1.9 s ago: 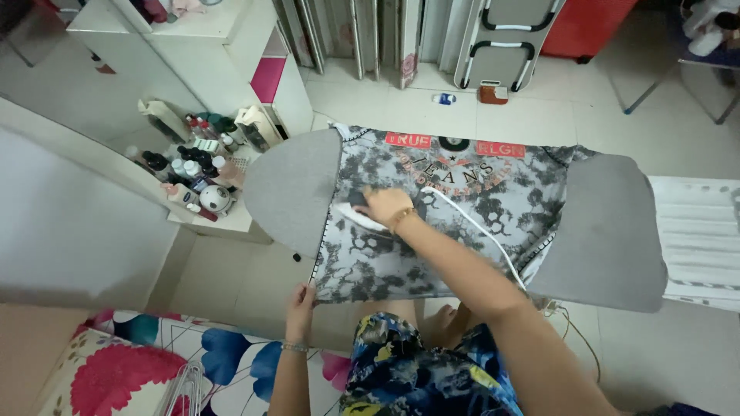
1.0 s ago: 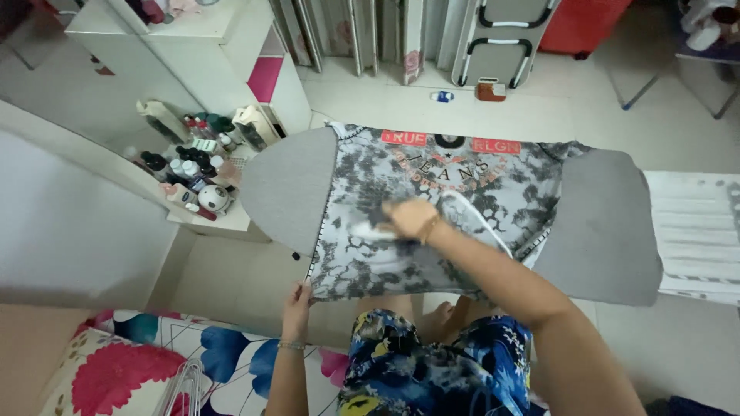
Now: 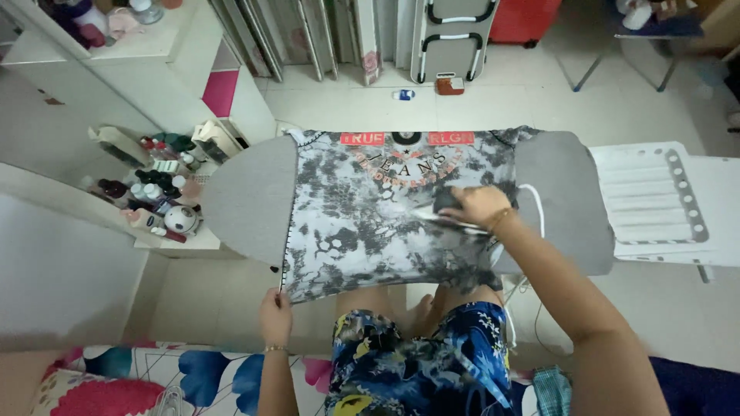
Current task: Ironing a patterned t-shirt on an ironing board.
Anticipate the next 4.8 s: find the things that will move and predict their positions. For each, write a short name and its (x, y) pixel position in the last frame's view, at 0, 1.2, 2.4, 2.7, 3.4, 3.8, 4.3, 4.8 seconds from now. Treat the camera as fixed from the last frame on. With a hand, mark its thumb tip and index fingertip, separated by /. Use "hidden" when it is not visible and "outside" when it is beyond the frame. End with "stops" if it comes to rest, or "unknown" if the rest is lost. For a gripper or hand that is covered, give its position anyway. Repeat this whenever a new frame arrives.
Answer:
corded clothes iron: (457, 214) (618, 234) (588, 240) (482, 222) (539, 243) (508, 218) (458, 214) (475, 225)
left hand: (283, 290)/(287, 294) (495, 292)/(506, 283) (506, 335)/(505, 337) (429, 298)/(429, 290) (347, 220)/(332, 201) (347, 225)/(334, 204) (335, 228)/(323, 207) (393, 232)/(387, 209)
right hand: (439, 219)/(457, 207) (626, 226)/(643, 246) (579, 234)/(607, 248) (472, 214)/(493, 209) (536, 224)/(558, 236) (505, 217)/(521, 206) (449, 220)/(461, 205) (473, 222)/(486, 209)

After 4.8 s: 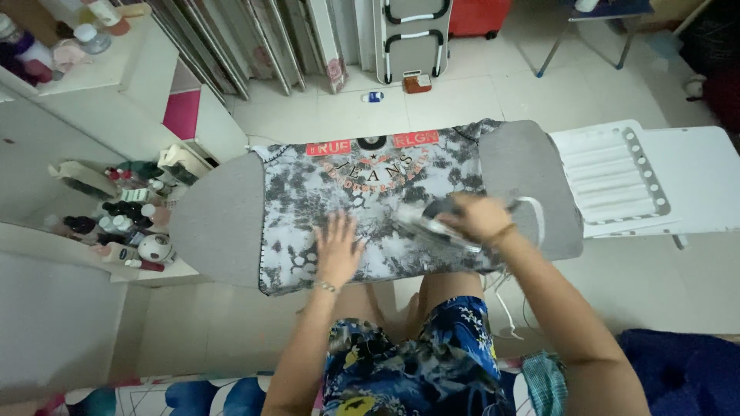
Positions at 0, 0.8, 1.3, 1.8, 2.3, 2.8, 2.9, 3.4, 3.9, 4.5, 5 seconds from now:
grey patterned t-shirt: (372, 208) (372, 208) (372, 208) (372, 208) (382, 212) (375, 190) (374, 190) (372, 184) stops
corded clothes iron: (442, 223) (633, 163) (596, 183) (598, 174) (598, 174) (598, 174) (598, 174) (598, 174) (598, 174) (588, 170) (572, 153)
left hand: (363, 238)/(355, 216) (394, 245)/(385, 217) (391, 248)/(382, 220) (325, 210)/(308, 196) (277, 156)/(267, 157) (279, 154)/(264, 152) (280, 168)/(265, 169) (256, 242)/(253, 242) (255, 246)/(250, 242) (254, 234)/(246, 235) (259, 235)/(256, 242)
right hand: (439, 220)/(451, 205) (644, 162)/(664, 166) (587, 154)/(610, 159) (495, 176)/(504, 173) (465, 117)/(474, 119) (448, 135)/(463, 125) (456, 148)/(470, 140) (489, 207)/(491, 211) (496, 207)/(501, 213) (588, 152)/(625, 149) (566, 136)/(587, 148)

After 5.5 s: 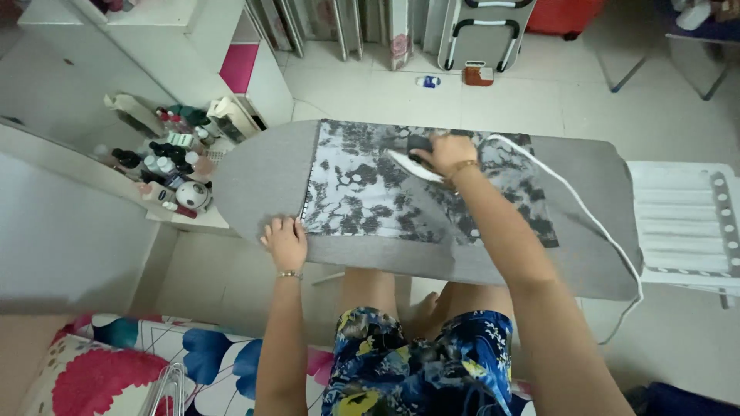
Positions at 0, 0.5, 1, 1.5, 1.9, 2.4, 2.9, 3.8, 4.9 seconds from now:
corded clothes iron: (425, 162) (408, 181) (383, 199) (357, 205) (353, 141) (344, 211) (355, 150) (432, 175) (491, 174)
left hand: (296, 219)/(294, 227) (295, 220)/(294, 229) (295, 222)/(294, 230) (294, 223)/(294, 228) (293, 219)/(293, 225) (292, 221)/(293, 229) (292, 221)/(293, 226) (350, 218)/(346, 200) (350, 218)/(346, 198)
right hand: (416, 156)/(437, 150) (397, 181)/(418, 171) (379, 204)/(393, 190) (351, 205)/(362, 187) (340, 134)/(364, 128) (339, 212)/(354, 194) (346, 151)/(367, 141) (423, 177)/(440, 164) (477, 177)/(499, 165)

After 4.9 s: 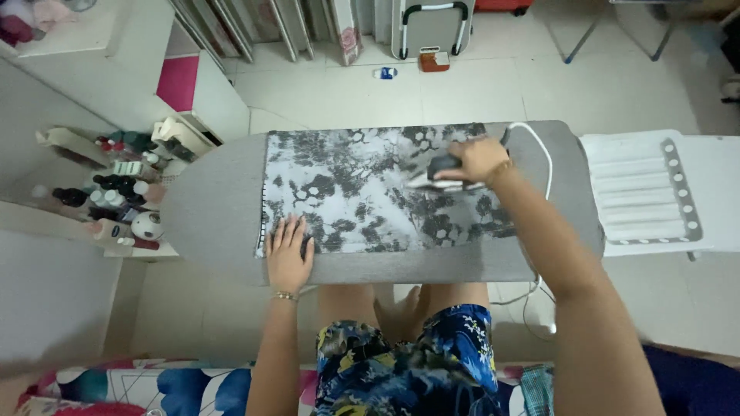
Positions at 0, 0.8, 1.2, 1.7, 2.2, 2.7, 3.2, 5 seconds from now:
corded clothes iron: (449, 174) (467, 137) (485, 189) (546, 235) (644, 186) (629, 189) (641, 204) (641, 204)
left hand: (312, 239)/(305, 218) (311, 238)/(304, 219) (310, 237)/(303, 217) (384, 240)/(381, 216) (404, 245)/(402, 215) (400, 244)/(399, 218) (279, 232)/(245, 227) unknown
right hand: (435, 179)/(457, 164) (451, 135)/(479, 127) (475, 196)/(496, 176) (533, 231)/(557, 217) (640, 156)/(667, 172) (623, 161)/(645, 175) (503, 196)/(522, 191) (530, 374)/(545, 360)

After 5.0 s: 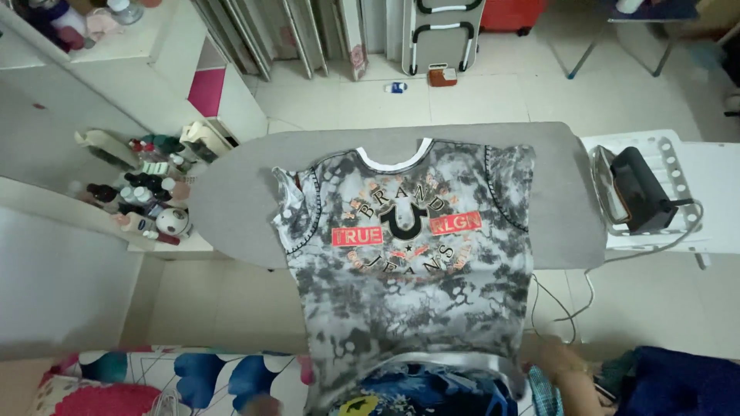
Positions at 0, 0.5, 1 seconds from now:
right hand: (529, 366)/(544, 354) (485, 295)/(495, 295) (444, 267)/(451, 265)

